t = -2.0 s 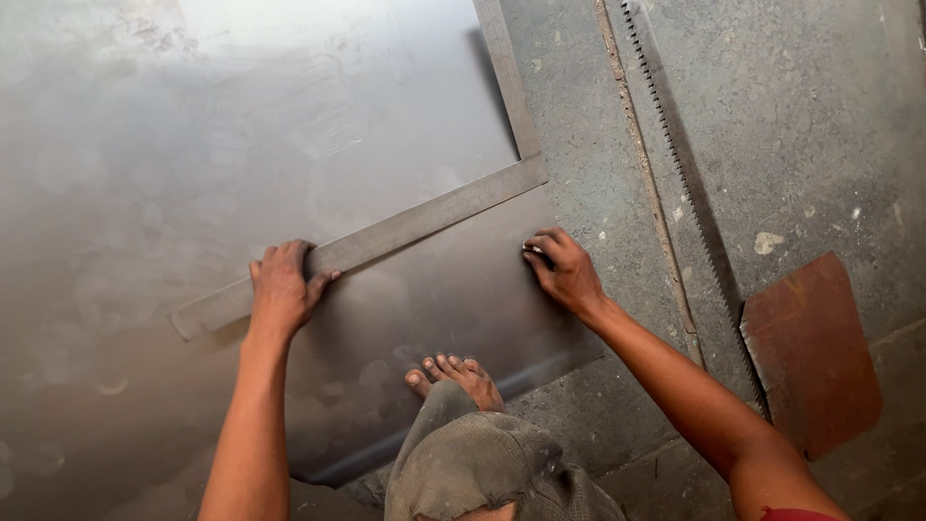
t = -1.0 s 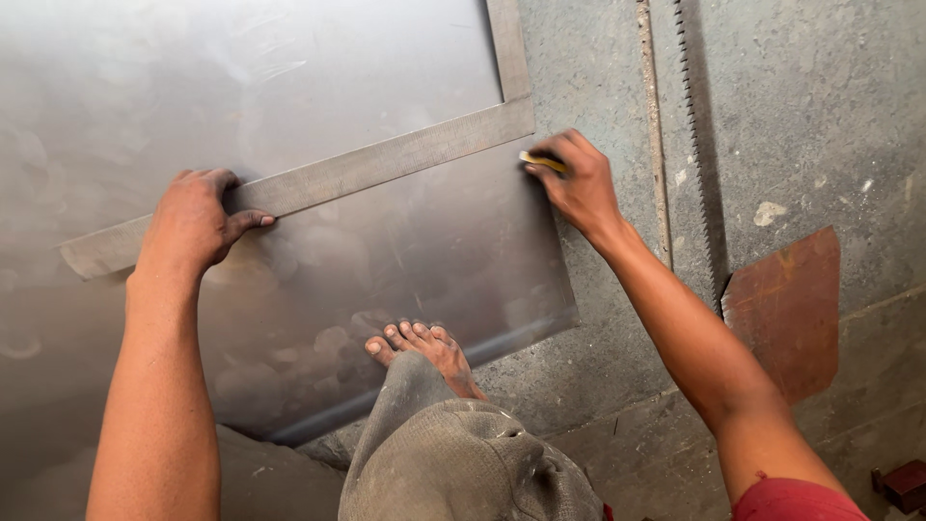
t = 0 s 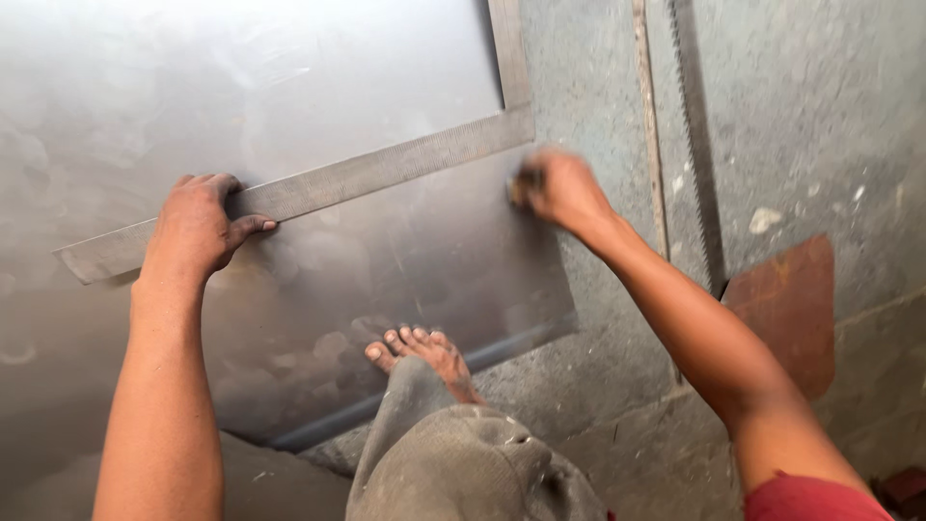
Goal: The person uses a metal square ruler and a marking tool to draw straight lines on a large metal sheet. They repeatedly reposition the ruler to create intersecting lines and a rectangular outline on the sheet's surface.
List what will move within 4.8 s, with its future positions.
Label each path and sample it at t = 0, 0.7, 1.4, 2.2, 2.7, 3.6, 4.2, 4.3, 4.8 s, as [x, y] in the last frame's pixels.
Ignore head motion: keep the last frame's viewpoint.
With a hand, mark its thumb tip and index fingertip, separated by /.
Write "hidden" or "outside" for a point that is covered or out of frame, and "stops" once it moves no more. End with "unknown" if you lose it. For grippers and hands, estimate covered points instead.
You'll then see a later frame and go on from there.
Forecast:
L-shaped metal square ruler: [354, 178] [360, 172] [353, 176] [355, 179] [359, 185] [336, 238] [342, 243] [332, 238] [341, 230]
small yellow marking tool: [521, 182] [511, 172] [499, 161] [507, 165] [496, 181] hidden hidden hidden hidden
left hand: [276, 228]/[239, 199] [278, 226]/[240, 194] [279, 228]/[242, 197] [279, 231]/[243, 202] [284, 230]/[250, 197] [250, 293]/[200, 257] [249, 294]/[206, 253] [241, 288]/[198, 246] [252, 285]/[209, 236]
right hand: [521, 190]/[525, 186] [524, 234]/[521, 228] [491, 168]/[494, 160] [496, 170]/[499, 158] [507, 200]/[493, 202] outside outside outside outside

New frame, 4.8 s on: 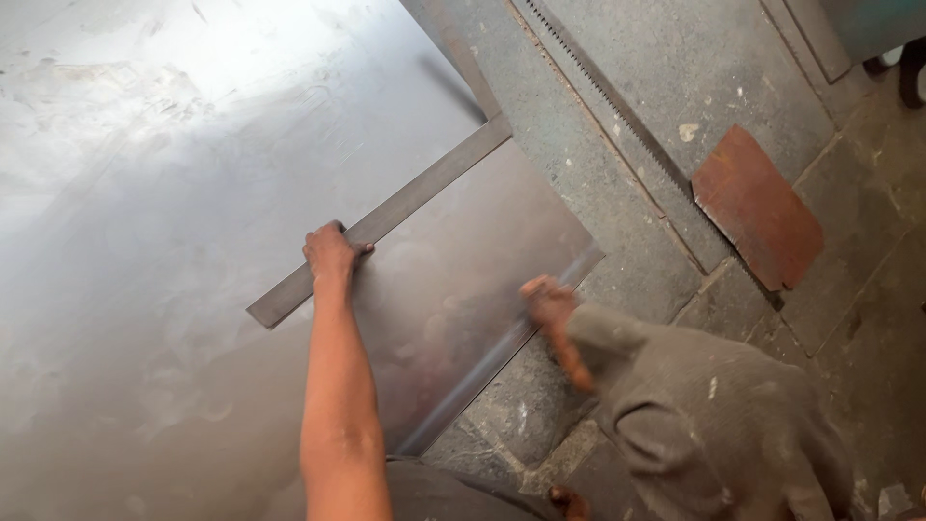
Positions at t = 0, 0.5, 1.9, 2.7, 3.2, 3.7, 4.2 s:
L-shaped metal square ruler: [405, 201] [418, 162] [430, 165] [414, 174] [422, 169] [412, 172] [395, 185]
small yellow marking tool: hidden [492, 118] [434, 194] [316, 275] [369, 230] [418, 189] [447, 151]
left hand: [371, 247]/[342, 233] [390, 209]/[361, 202] [365, 238]/[333, 221] [350, 223]/[346, 220] [342, 219]/[340, 217] [354, 240]/[325, 227] [339, 257]/[306, 245]
right hand: [755, 439]/[744, 438] [498, 125]/[499, 129] [436, 197]/[432, 191] [319, 279]/[312, 271] [363, 306]/[356, 303] [419, 192]/[416, 185] [448, 155]/[450, 155]

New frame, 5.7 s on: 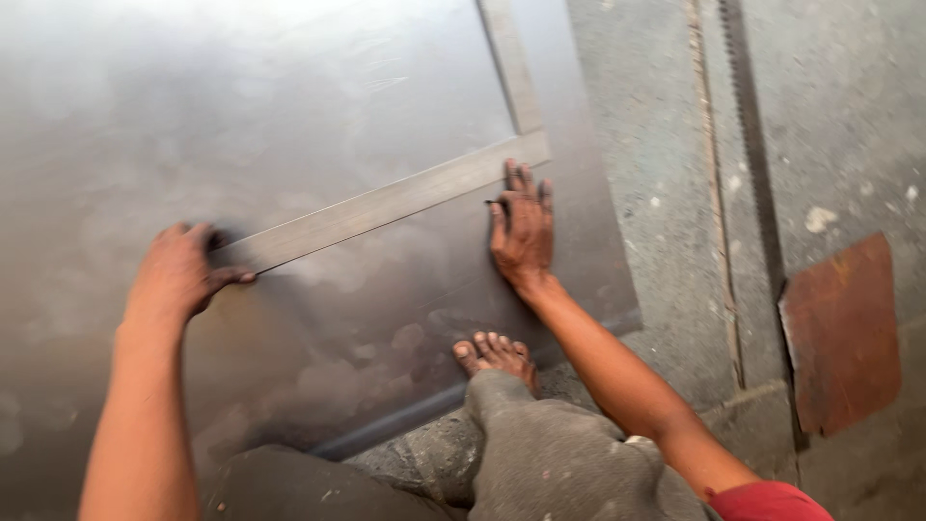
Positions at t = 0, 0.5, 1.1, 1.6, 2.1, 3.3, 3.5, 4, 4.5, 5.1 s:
L-shaped metal square ruler: [379, 208] [404, 208] [352, 226] [364, 225] [417, 287] [243, 231] [308, 195] [324, 176] [326, 181] [317, 204]
small yellow marking tool: [493, 203] [349, 252] [147, 321] hidden hidden hidden [437, 179] [439, 189] [440, 192] [247, 258]
left hand: [253, 283]/[217, 243] [239, 229]/[240, 222] [249, 250]/[235, 236] [247, 242]/[238, 228] [251, 326]/[247, 311] [90, 299]/[39, 248] [159, 272]/[122, 231] [135, 258]/[97, 216] [141, 262]/[101, 223] [159, 267]/[128, 231]
right hand: [499, 205]/[501, 203] [264, 340]/[230, 334] [147, 323]/[139, 315] [181, 363]/[183, 359] [514, 265]/[515, 250] unknown

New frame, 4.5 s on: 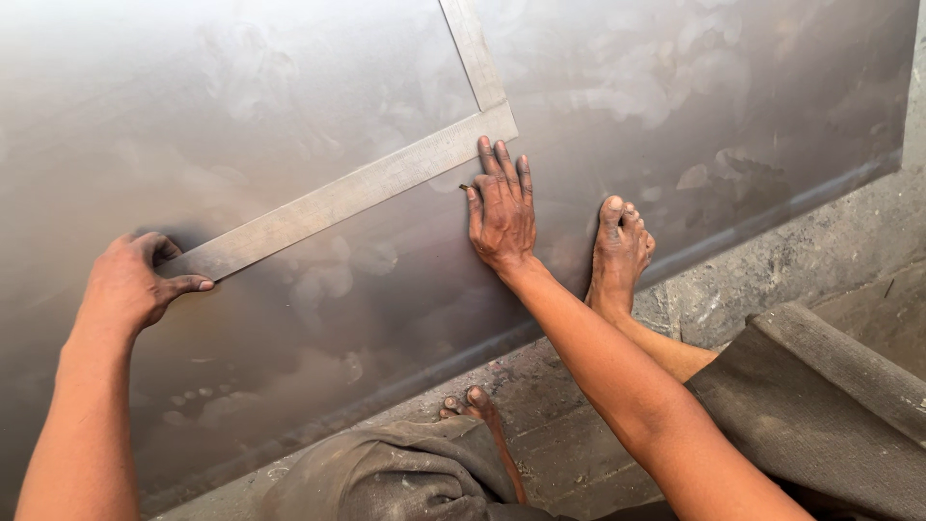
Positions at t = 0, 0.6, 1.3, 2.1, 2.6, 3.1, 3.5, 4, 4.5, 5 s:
L-shaped metal square ruler: [354, 191] [351, 210] [287, 259] [332, 229] [270, 198] [275, 192] [270, 201] [290, 185] [293, 191] [290, 182]
small yellow marking tool: [467, 188] [295, 277] [91, 383] [303, 330] [401, 182] [405, 179] [406, 183] [377, 219] [324, 208] [326, 200]
left hand: [210, 288]/[171, 257] [227, 285]/[195, 256] [182, 276]/[183, 272] [205, 281]/[191, 269] [150, 283]/[99, 251] [144, 283]/[93, 250] [151, 289]/[100, 255] [161, 266]/[114, 229] [173, 269]/[126, 234] [176, 263]/[130, 226]
right hand: [473, 189]/[474, 188] [401, 243]/[398, 231] [92, 386]/[80, 380] [300, 335]/[304, 327] [407, 184]/[413, 182] [410, 181]/[413, 180] [406, 186]/[411, 188] [373, 224]/[367, 213] [323, 214]/[318, 204] [342, 210]/[347, 210]

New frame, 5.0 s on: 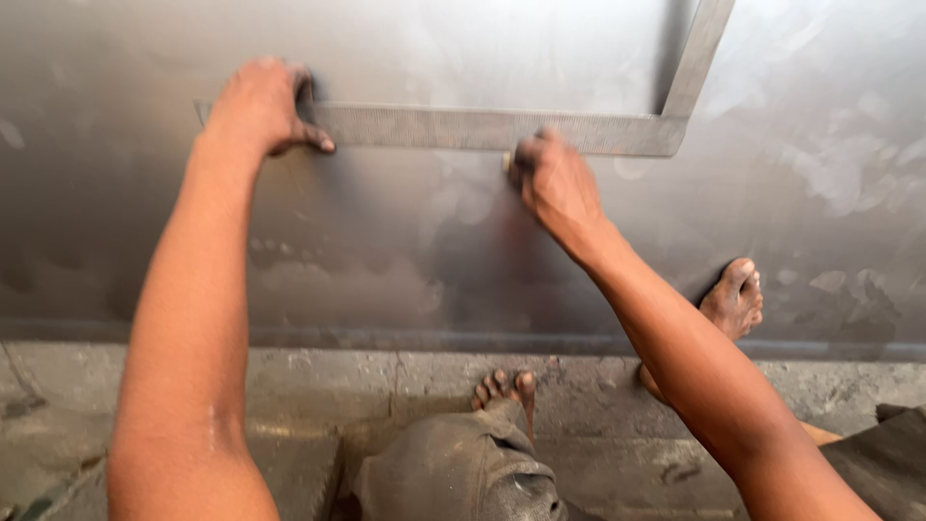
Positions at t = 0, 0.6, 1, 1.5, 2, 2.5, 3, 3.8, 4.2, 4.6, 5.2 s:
L-shaped metal square ruler: [470, 129] [469, 131] [469, 130] [470, 124] [477, 129] [471, 128] [473, 129] [469, 128] [470, 127] [467, 125] [443, 132]
small yellow marking tool: [511, 162] [516, 162] [512, 217] [538, 153] [536, 157] [535, 176] [538, 162] [530, 163] [536, 158] [530, 154] [747, 231]
left hand: [330, 156]/[305, 100] [328, 157]/[297, 102] [329, 155]/[300, 98] [332, 151]/[298, 97] [332, 154]/[300, 99] [326, 150]/[294, 99] [328, 152]/[295, 96] [326, 151]/[292, 97] [323, 153]/[289, 100] [322, 152]/[288, 98] [306, 156]/[278, 104]
right hand: [522, 178]/[525, 180] [515, 166]/[519, 161] [524, 221]/[517, 209] [540, 160]/[545, 157] [541, 161]/[546, 162] [538, 191]/[536, 185] [536, 172]/[537, 159] [530, 168]/[530, 159] [533, 165]/[536, 154] [533, 159]/[535, 156] [757, 228]/[743, 227]

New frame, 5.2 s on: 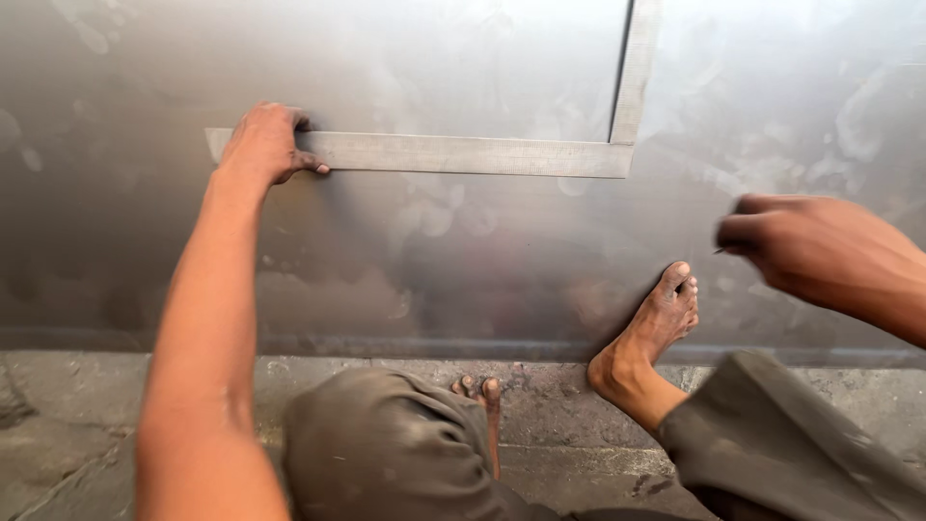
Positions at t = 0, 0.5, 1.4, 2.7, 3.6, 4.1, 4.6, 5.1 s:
L-shaped metal square ruler: [449, 155] [452, 153] [461, 150] [466, 155] [438, 170] [442, 174] [439, 171] [464, 171]
small yellow marking tool: [725, 249] [601, 242] [659, 202] [659, 199] [644, 206] [646, 201] [647, 197] [623, 233]
left hand: [324, 173]/[302, 127] [318, 173]/[294, 129] [321, 173]/[289, 134] [316, 171]/[290, 131] [302, 192]/[269, 150] [307, 192]/[280, 147] [309, 197]/[279, 153] [325, 189]/[304, 144]
right hand: [733, 246]/[722, 245] [602, 249]/[598, 235] [649, 202]/[655, 190] [647, 198]/[653, 186] [635, 208]/[640, 195] [623, 272]/[625, 261] [639, 201]/[643, 194] [630, 235]/[628, 226]

